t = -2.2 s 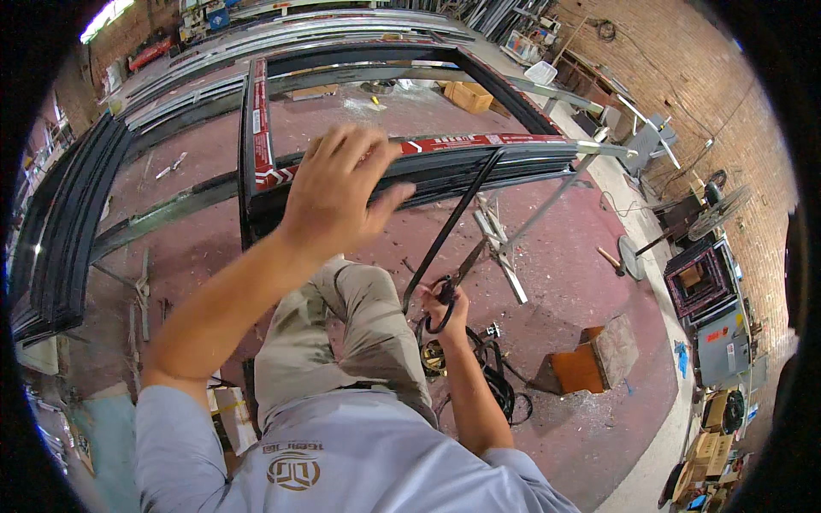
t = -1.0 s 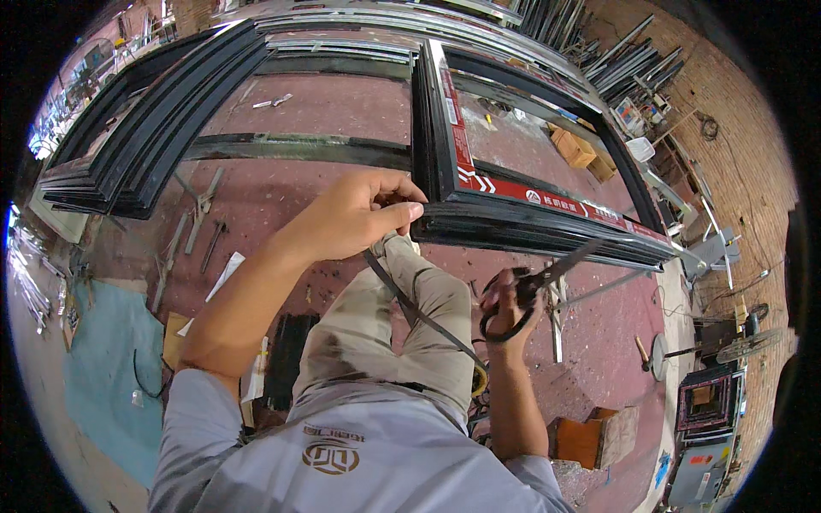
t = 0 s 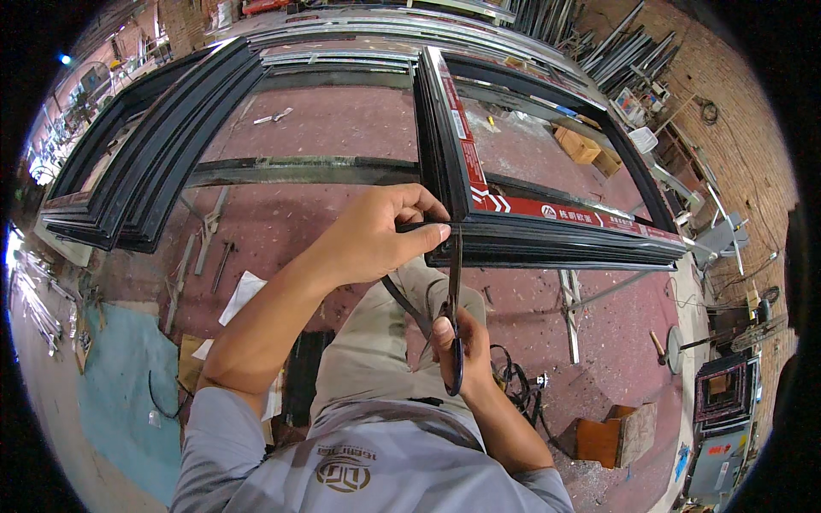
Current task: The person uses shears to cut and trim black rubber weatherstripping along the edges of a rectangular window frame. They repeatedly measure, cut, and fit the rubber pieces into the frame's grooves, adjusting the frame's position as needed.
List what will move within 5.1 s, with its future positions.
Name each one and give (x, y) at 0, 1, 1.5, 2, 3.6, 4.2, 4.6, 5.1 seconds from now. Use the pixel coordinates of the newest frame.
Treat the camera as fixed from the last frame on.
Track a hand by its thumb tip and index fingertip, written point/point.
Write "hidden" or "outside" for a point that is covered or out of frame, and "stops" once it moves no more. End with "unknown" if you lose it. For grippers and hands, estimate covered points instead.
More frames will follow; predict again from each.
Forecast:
black-handled shears: (453, 313) (468, 315) (559, 349) (564, 314) (536, 409) stops
black rubber weatherstrip piece: (485, 227) (613, 274) (613, 274) (613, 274) (559, 293) stops
long black rubber weatherstrip: hidden (402, 317) (349, 359) (458, 359) stops
left hand: (441, 235)/(439, 227) (424, 249)/(421, 245) (156, 276)/(162, 274) (430, 321)/(431, 305) (549, 334)/(541, 321) stops
right hand: (432, 318)/(438, 335) (442, 324)/(446, 338) (537, 340)/(538, 352) (537, 304)/(548, 314) (528, 426)/(527, 429) (528, 427)/(527, 430) (526, 429)/(528, 430) (523, 425)/(535, 432)

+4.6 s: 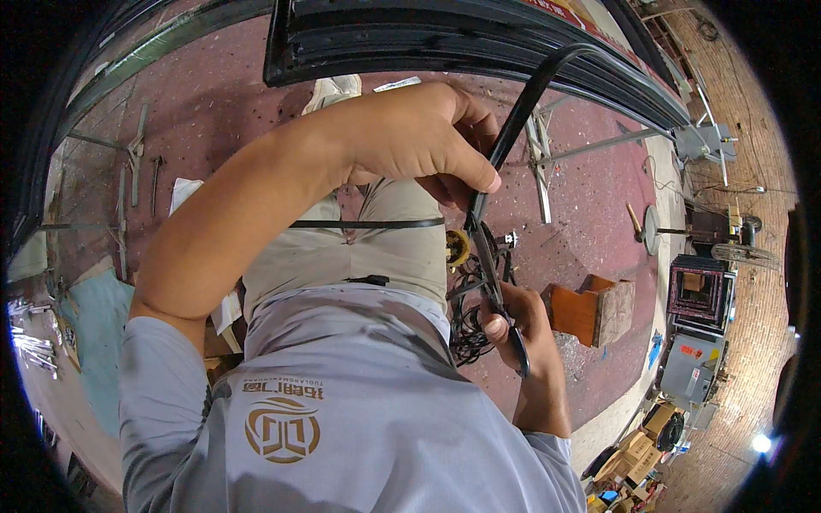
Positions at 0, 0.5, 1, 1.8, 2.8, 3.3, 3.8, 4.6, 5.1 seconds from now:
black-handled shears: (495, 298) (496, 294) (501, 295) (498, 291) (405, 192) (351, 213) (311, 226) (303, 224) (302, 220)
black rubber weatherstrip piece: (518, 119) (518, 119) (522, 125) (504, 107) (530, 115) (435, 98) (386, 12) (399, 17) (409, 18)
left hand: (502, 189)/(492, 168) (502, 187)/(491, 168) (502, 193)/(491, 175) (492, 172)/(482, 162) (423, 153)/(426, 188) (334, 170)/(382, 162) (289, 182)/(339, 189) (283, 180)/(329, 197) (279, 178)/(324, 197)
right hand: (481, 326)/(488, 319) (477, 318)/(497, 321) (496, 331)/(497, 318) (473, 315)/(483, 312) (476, 249)/(482, 205) (489, 112)/(469, 85) (401, 11)/outside outside (369, 5)/outside

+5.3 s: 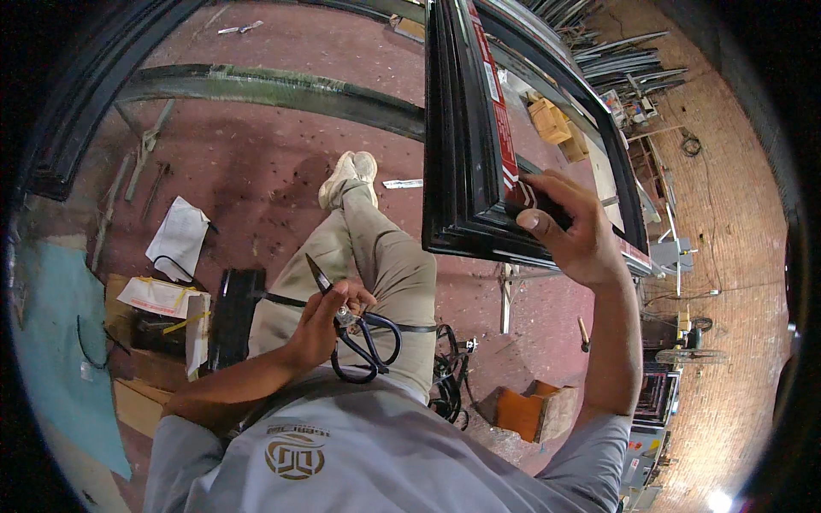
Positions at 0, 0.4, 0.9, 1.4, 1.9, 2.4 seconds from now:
black-handled shears: (350, 323) (345, 324) (337, 330) (330, 331) (327, 336) (323, 331)
black rubber weatherstrip piece: (523, 227) (536, 233) (550, 231) (555, 233) (556, 223) (556, 225)
left hand: (341, 285)/(367, 305) (330, 277)/(355, 300) (317, 278)/(340, 298) (304, 284)/(327, 299) (305, 289)/(325, 307) (302, 292)/(319, 305)
right hand: (516, 219)/(523, 191) (533, 227)/(539, 194) (549, 229)/(555, 205) (563, 231)/(569, 216) stops

